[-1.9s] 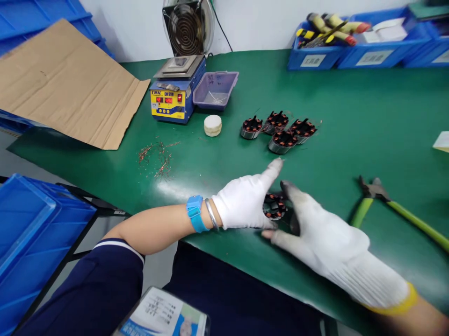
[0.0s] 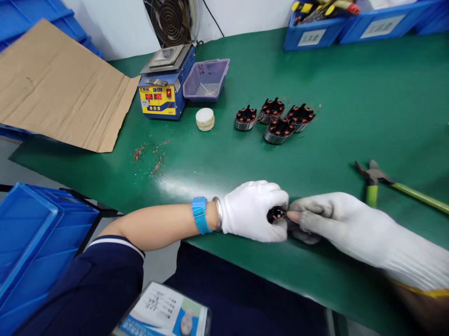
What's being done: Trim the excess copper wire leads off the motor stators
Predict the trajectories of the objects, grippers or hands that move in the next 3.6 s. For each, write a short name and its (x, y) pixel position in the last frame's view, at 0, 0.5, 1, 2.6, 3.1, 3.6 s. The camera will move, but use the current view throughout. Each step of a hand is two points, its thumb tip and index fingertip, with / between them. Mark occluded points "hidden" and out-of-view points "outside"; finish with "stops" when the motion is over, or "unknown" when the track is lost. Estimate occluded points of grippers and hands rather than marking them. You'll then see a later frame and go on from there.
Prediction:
green-handled wire cutters: (380, 184) (380, 184) (380, 184) hidden hidden (344, 205)
black copper-wound stator: (276, 215) (277, 216) (281, 212) (252, 189) (257, 186) (259, 183)
left hand: (280, 221)/(279, 215) (282, 221)/(278, 217) (291, 192)/(275, 195) (260, 201)/(259, 185) (259, 188)/(262, 189) (262, 186)/(267, 186)
right hand: (280, 217)/(304, 234) (280, 222)/(289, 233) (297, 218)/(307, 235) unknown

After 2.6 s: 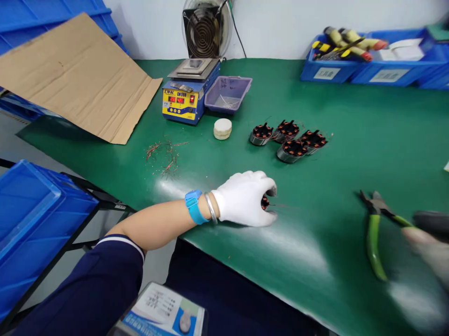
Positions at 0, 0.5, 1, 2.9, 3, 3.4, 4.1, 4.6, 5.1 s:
green-handled wire cutters: hidden hidden (349, 228) (277, 240) stops
black copper-wound stator: (263, 201) (269, 198) (271, 196) (250, 189) (250, 189) (249, 188) (254, 181) (275, 184) (311, 189)
folded yellow and white paper slip: outside outside outside (383, 144) (378, 143) (363, 143) (411, 133) stops
left hand: (270, 213)/(270, 198) (270, 201)/(271, 202) (274, 198)/(276, 200) (256, 203)/(246, 188) (257, 203)/(246, 188) (256, 203)/(246, 188) (265, 194)/(258, 179) (293, 199)/(284, 176) (323, 203)/(330, 171)

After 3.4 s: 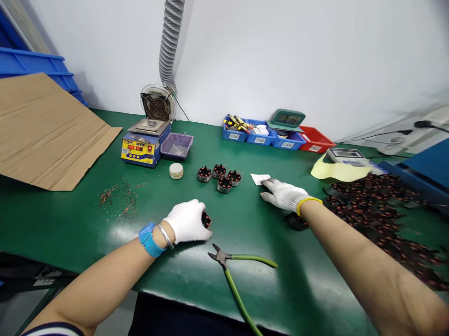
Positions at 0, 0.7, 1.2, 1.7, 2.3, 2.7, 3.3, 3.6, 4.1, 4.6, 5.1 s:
green-handled wire cutters: (229, 264) (229, 264) (229, 264) (229, 264) (229, 264) (229, 264) (229, 264) (229, 264) (229, 263) (261, 253) (290, 244)
black copper-wound stator: (204, 220) (206, 213) (221, 213) (243, 213) (285, 211) (316, 210) stops
black copper-wound stator: (224, 185) (224, 185) (224, 185) (224, 185) (223, 187) (223, 186) (223, 186) (224, 189) (215, 203) (212, 218) (219, 222)
folded yellow and white paper slip: (260, 179) (273, 174) (273, 174) (273, 174) (273, 174) (273, 174) (270, 171) (267, 170) (265, 173) stops
left hand: (209, 232)/(201, 220) (214, 223)/(208, 211) (232, 223)/(225, 206) (250, 223)/(248, 199) (229, 196)/(224, 183) (230, 198)/(226, 185) (229, 198)/(226, 186) (231, 197)/(226, 190) (220, 211)/(213, 198) (222, 231)/(213, 197) (224, 232)/(218, 201)
right hand: (258, 193)/(261, 184) (243, 196)/(255, 184) (242, 193)/(255, 183) (253, 218)/(248, 205) (296, 199)/(304, 193) (245, 187)/(257, 179) (251, 182)/(262, 176) (255, 185)/(264, 177) (243, 284)/(230, 247) unknown

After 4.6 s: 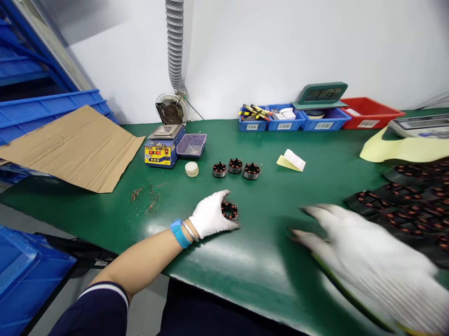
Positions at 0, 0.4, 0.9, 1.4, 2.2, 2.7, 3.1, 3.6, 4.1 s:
green-handled wire cutters: (286, 248) (325, 240) stops
black copper-wound stator: (229, 212) (235, 216) (233, 218) (235, 218) (238, 222) (237, 219) (236, 218) (237, 222) (239, 229)
left hand: (239, 225)/(229, 191) (241, 226)/(235, 195) (238, 239)/(238, 190) (244, 234)/(237, 190) (245, 238)/(236, 185) (244, 232)/(233, 182) (243, 233)/(233, 184) (245, 232)/(242, 220) (246, 239)/(243, 223)

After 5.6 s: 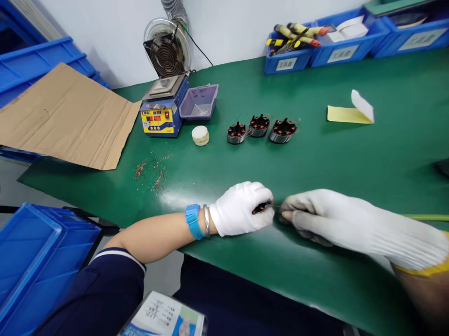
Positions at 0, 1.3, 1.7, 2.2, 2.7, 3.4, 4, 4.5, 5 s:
green-handled wire cutters: (414, 217) (414, 217) (414, 217) (414, 217) (414, 217) (414, 217) (414, 217) (351, 223) hidden
black copper-wound stator: (262, 208) (253, 201) (268, 192) (266, 204) (271, 208) (251, 199) (245, 194) (247, 189) (251, 189)
left hand: (270, 210)/(267, 209) (265, 202)/(259, 174) (267, 199)/(261, 181) (256, 174)/(262, 205) (281, 227)/(274, 196) (251, 215)/(258, 191) (250, 196)/(252, 198) (251, 189)/(251, 193) (259, 190)/(257, 191)
right hand: (279, 218)/(299, 232) (270, 209)/(271, 216) (284, 203)/(283, 211) (289, 216)/(299, 222) (290, 218)/(301, 223) (302, 208)/(298, 209) (345, 256)/(363, 209) (366, 236)/(366, 236) unknown

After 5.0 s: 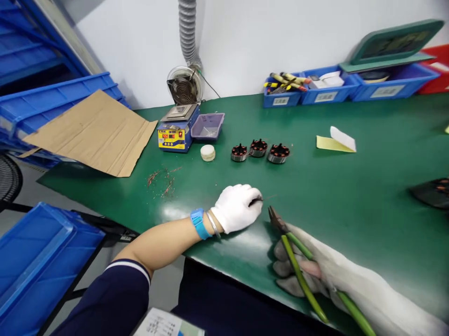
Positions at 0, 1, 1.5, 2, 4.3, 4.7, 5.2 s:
green-handled wire cutters: hidden hidden (402, 220) (316, 230) (342, 217) stops
black copper-wound stator: (253, 202) (249, 204) (325, 200) (422, 200) hidden hidden hidden
black copper-wound stator: (279, 153) (279, 153) (279, 153) (280, 152) (263, 216) (264, 218) (263, 223)
left hand: (260, 202)/(258, 204) (261, 219)/(250, 195) (289, 233)/(292, 192) (282, 164)/(280, 152) (263, 225)/(260, 182) (269, 227)/(272, 215) (268, 226)/(269, 226)

